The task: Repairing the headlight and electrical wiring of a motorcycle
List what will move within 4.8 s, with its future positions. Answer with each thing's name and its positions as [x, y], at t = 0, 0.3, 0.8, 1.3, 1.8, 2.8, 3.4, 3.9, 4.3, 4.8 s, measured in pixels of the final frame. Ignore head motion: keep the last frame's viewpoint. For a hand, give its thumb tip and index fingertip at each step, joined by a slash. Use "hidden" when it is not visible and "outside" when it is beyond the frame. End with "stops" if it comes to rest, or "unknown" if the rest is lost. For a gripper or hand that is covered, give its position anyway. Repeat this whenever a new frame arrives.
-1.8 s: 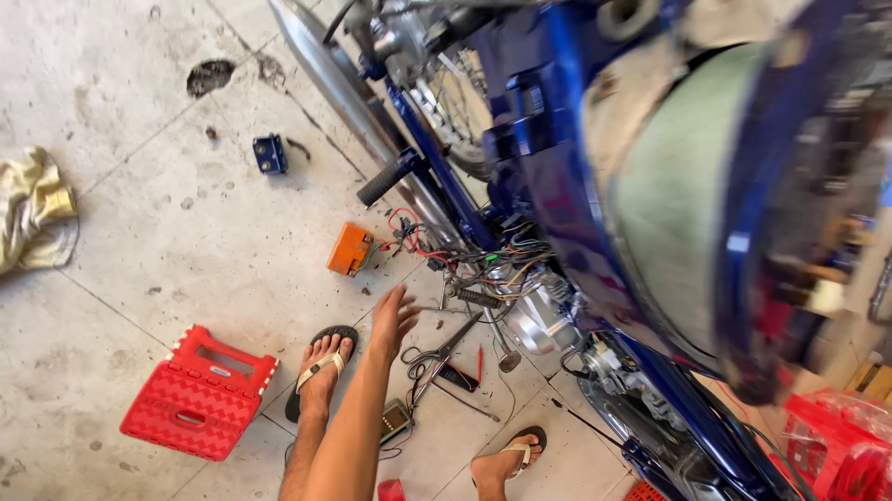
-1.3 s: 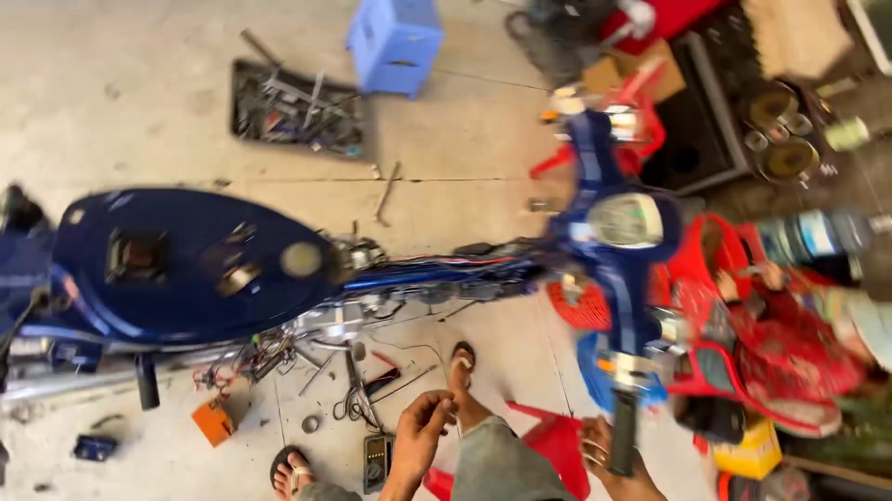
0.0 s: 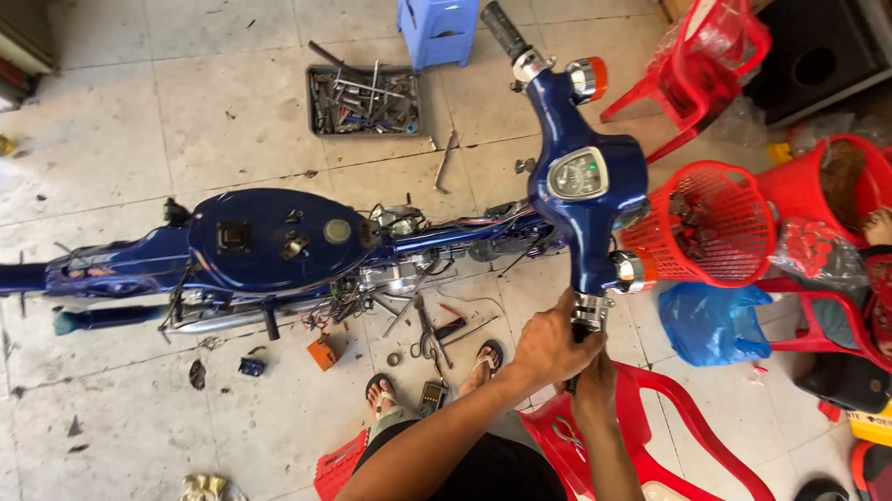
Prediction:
bunch of small metal bulbs and sockets: [294, 246] [294, 246] [294, 246] [294, 246] [294, 246] [317, 256] [279, 291] [320, 391] [326, 396] [332, 402]
small light bulb: hidden hidden hidden hidden hidden hidden hidden [227, 357] [373, 425] [432, 424]
left hand: [595, 337]/[576, 290] [585, 339]/[570, 304] [575, 340]/[559, 294] [483, 340]/[477, 316] [325, 277]/[324, 259] [311, 226]/[298, 229] [225, 241]/[227, 253] [226, 372]/[242, 365] [294, 417]/[309, 424] [293, 429]/[282, 419]
right hand: [593, 340]/[569, 343] [582, 344]/[563, 338] [571, 351]/[561, 341] [613, 378]/[557, 354] [513, 373]/[503, 366] [498, 422]/[496, 411] [297, 270]/[295, 255] [217, 359]/[221, 351] [371, 427]/[372, 418] [434, 428]/[434, 423]

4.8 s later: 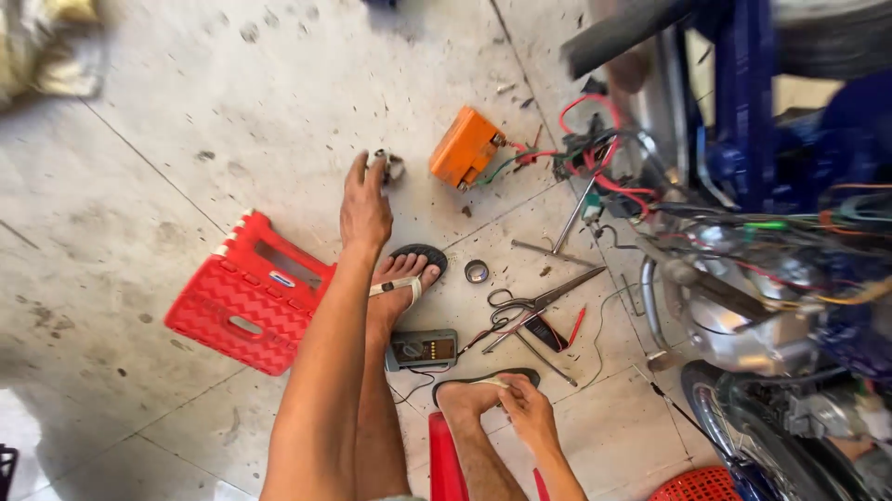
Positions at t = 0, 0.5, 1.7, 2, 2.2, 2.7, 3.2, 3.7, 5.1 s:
bunch of small metal bulbs and sockets: [387, 167] [413, 182] stops
small light bulb: [499, 383] [571, 429] [745, 333] [743, 332] [742, 334] [743, 332] [741, 332] [741, 332] [754, 335]
left hand: [381, 192]/[384, 164] [502, 365]/[499, 351] [608, 374]/[605, 360] [614, 374]/[609, 361] [617, 378]/[611, 361] [609, 379]/[602, 363] [609, 377]/[603, 363] [618, 382]/[611, 368] [610, 383]/[605, 367]
right hand: [500, 394]/[499, 382] [567, 433]/[567, 418] [761, 328]/[753, 329] [761, 329]/[752, 328] [757, 328]/[749, 328] [758, 329]/[752, 329] [754, 326]/[749, 326] [757, 327]/[753, 329] [769, 332]/[764, 330]

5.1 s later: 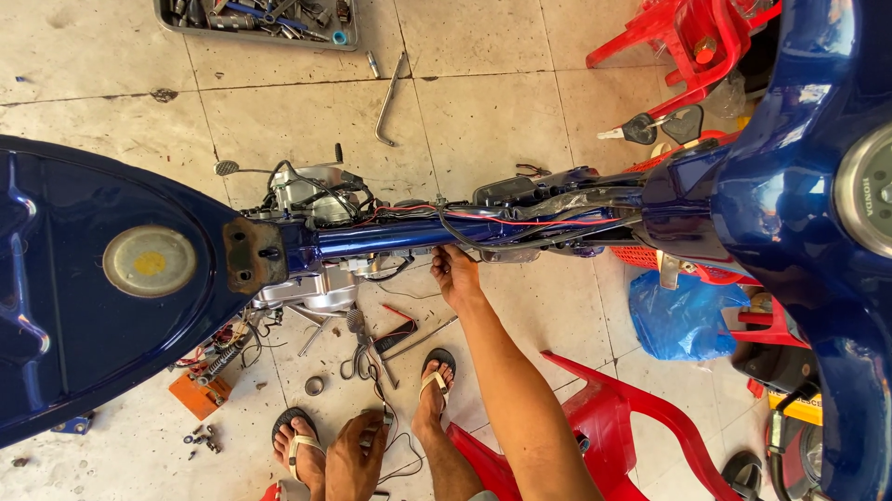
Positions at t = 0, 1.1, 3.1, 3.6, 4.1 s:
round chrome headlight: hidden hidden [619, 258] [619, 258] [558, 254]
left hand: [383, 432]/[378, 419] [298, 317]/[301, 307] unknown
right hand: [444, 242]/[440, 246] [443, 246]/[440, 250] outside [740, 356]/[731, 342] [581, 256]/[568, 247]

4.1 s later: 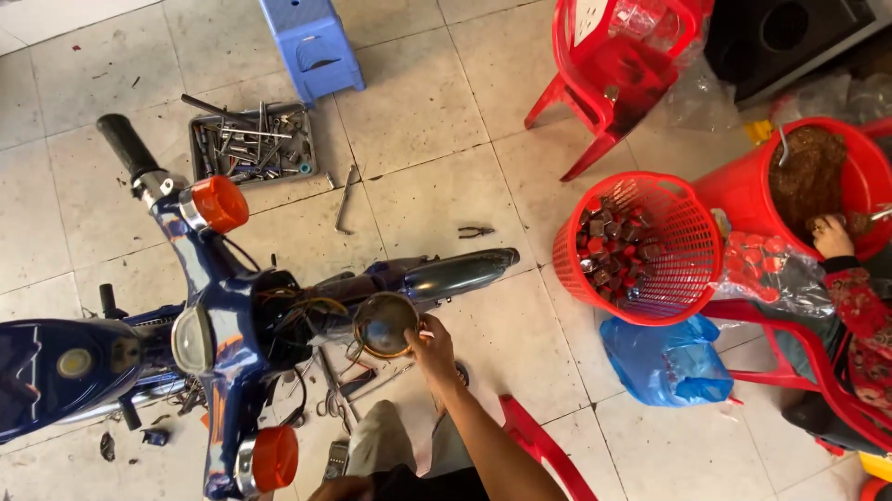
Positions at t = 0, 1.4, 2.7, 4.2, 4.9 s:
round chrome headlight: [386, 324] [399, 299] [371, 253] [370, 247] [363, 245]
left hand: [366, 495]/[359, 480] [375, 321]/[408, 306] [146, 215]/[123, 223] [120, 217]/[123, 229] [126, 207]/[122, 218]
right hand: [405, 325]/[412, 314] [429, 336]/[388, 265] [371, 289]/[388, 221] [369, 280]/[386, 221] [362, 275]/[378, 219]

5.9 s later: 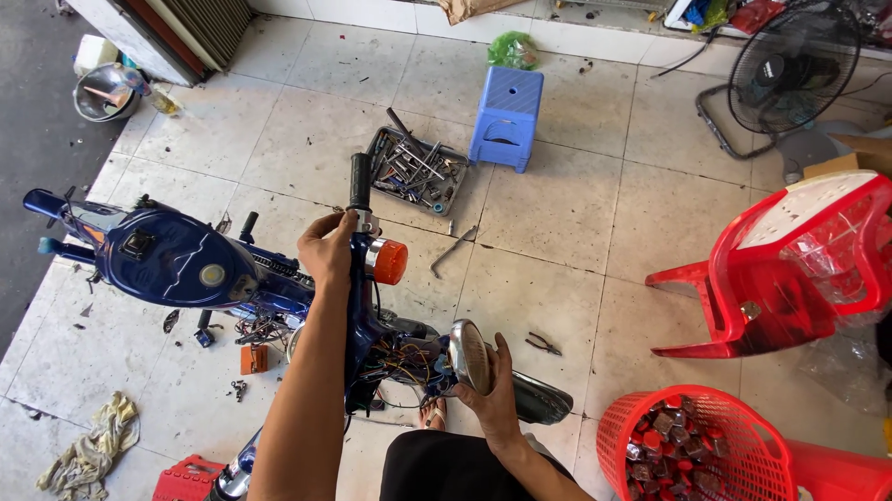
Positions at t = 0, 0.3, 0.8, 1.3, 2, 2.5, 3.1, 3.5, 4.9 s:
round chrome headlight: [470, 358] [471, 358] [477, 359] [475, 357] [476, 359] [471, 360] [453, 374] [447, 377] [465, 363]
right hand: [455, 387]/[498, 336] [454, 391]/[497, 336] [465, 389]/[499, 338] [466, 388]/[500, 338] [464, 388]/[498, 336] [452, 398]/[493, 333] [429, 420]/[482, 344] [421, 423]/[476, 348] [440, 400]/[490, 337]

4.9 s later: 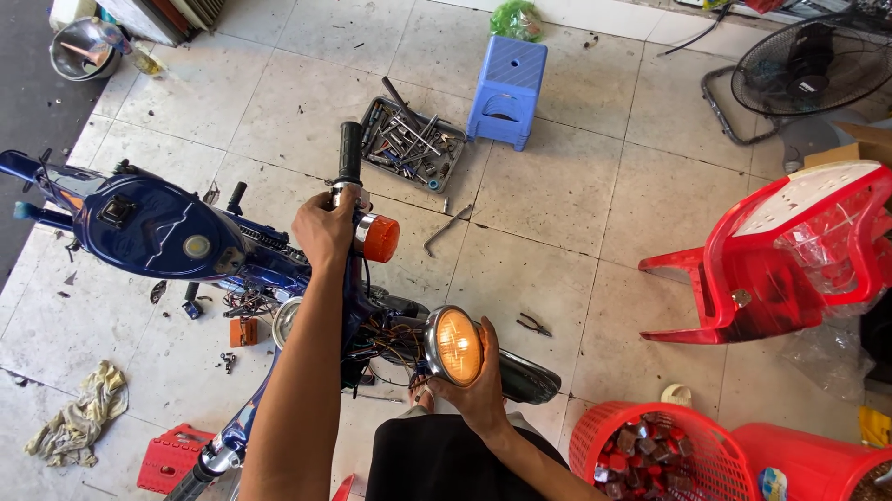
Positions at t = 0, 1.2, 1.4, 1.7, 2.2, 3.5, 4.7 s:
round chrome headlight: [454, 347] [489, 362] [471, 380] [477, 386] [445, 347] stops
left hand: [351, 187]/[345, 204] [374, 207]/[358, 221] [345, 219]/[332, 224] [238, 301]/[281, 324] [364, 213]/[348, 189] [368, 201]/[358, 193] [372, 204]/[361, 193]
right hand: [428, 384]/[481, 320] [471, 393]/[529, 345] [456, 419]/[507, 345] [454, 438]/[513, 360] [411, 385]/[488, 332] stops

